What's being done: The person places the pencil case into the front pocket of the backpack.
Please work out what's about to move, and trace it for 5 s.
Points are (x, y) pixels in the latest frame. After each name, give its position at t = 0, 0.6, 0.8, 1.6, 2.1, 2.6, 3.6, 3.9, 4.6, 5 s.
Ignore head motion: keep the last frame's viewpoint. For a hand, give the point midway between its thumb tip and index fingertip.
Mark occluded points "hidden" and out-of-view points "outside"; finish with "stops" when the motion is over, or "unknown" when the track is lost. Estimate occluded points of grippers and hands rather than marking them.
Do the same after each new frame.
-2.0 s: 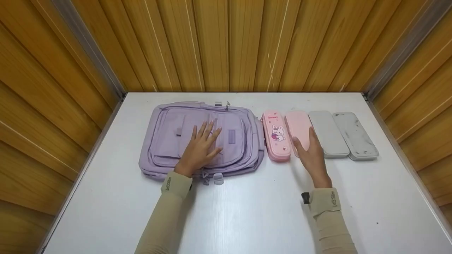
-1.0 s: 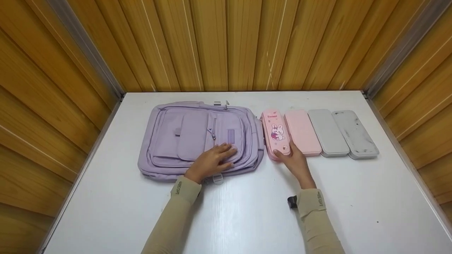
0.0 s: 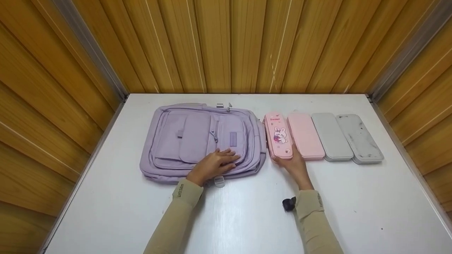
left hand: (241, 164) (243, 164) (242, 162) (232, 151) (217, 143) (205, 140) (194, 145) stops

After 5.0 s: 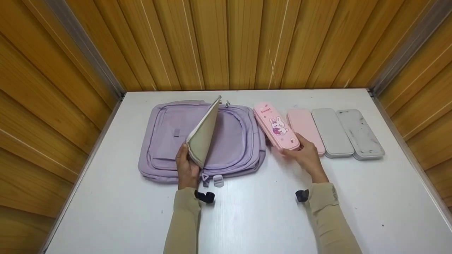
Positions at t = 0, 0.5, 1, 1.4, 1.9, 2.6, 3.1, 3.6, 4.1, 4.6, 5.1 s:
pink bunny pencil case: (276, 128) (269, 130) (256, 139) (251, 144) (246, 148) (241, 150) (237, 150) (233, 150) (229, 150) (226, 150) (222, 151)
left hand: (190, 146) (190, 145) (190, 146) (190, 145) (190, 145) (193, 142) (194, 140) (197, 139) stops
right hand: (292, 143) (288, 144) (281, 149) (276, 150) (271, 151) (266, 153) (263, 152) (259, 151) (255, 151) (250, 152) (244, 153)

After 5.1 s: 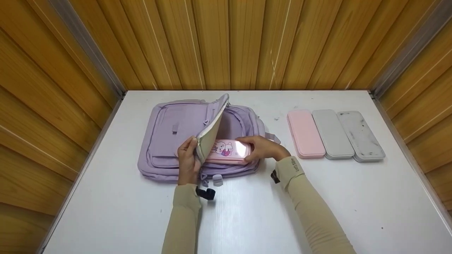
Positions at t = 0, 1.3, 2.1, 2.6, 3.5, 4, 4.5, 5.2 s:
right hand: (244, 153) (247, 154) (239, 156) (235, 157) (226, 157) (223, 156) (224, 156) (238, 147)

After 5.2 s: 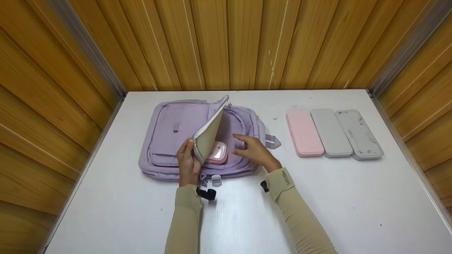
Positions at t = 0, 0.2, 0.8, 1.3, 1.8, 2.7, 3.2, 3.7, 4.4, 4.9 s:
right hand: (237, 145) (246, 140) (283, 131) (307, 134) (315, 141) (313, 146) stops

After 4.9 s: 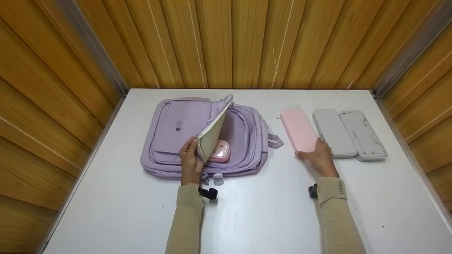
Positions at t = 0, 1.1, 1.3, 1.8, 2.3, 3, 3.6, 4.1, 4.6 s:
plain pink pencil case: (300, 131) (297, 131) (296, 131) (294, 129) (290, 124) (278, 118) (263, 124) (255, 127) (246, 127)
right hand: (313, 148) (312, 148) (311, 147) (310, 144) (308, 140) (298, 132) (287, 132) (277, 133) (271, 133)

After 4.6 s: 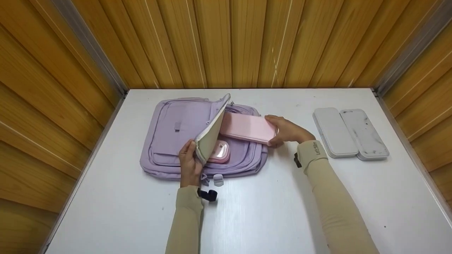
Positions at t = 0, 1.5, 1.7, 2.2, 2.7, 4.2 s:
plain pink pencil case: (246, 128) (241, 128) (240, 128) (236, 128) (233, 129) (229, 128)
right hand: (272, 133) (270, 133) (268, 134) (261, 132) (254, 132) (242, 137)

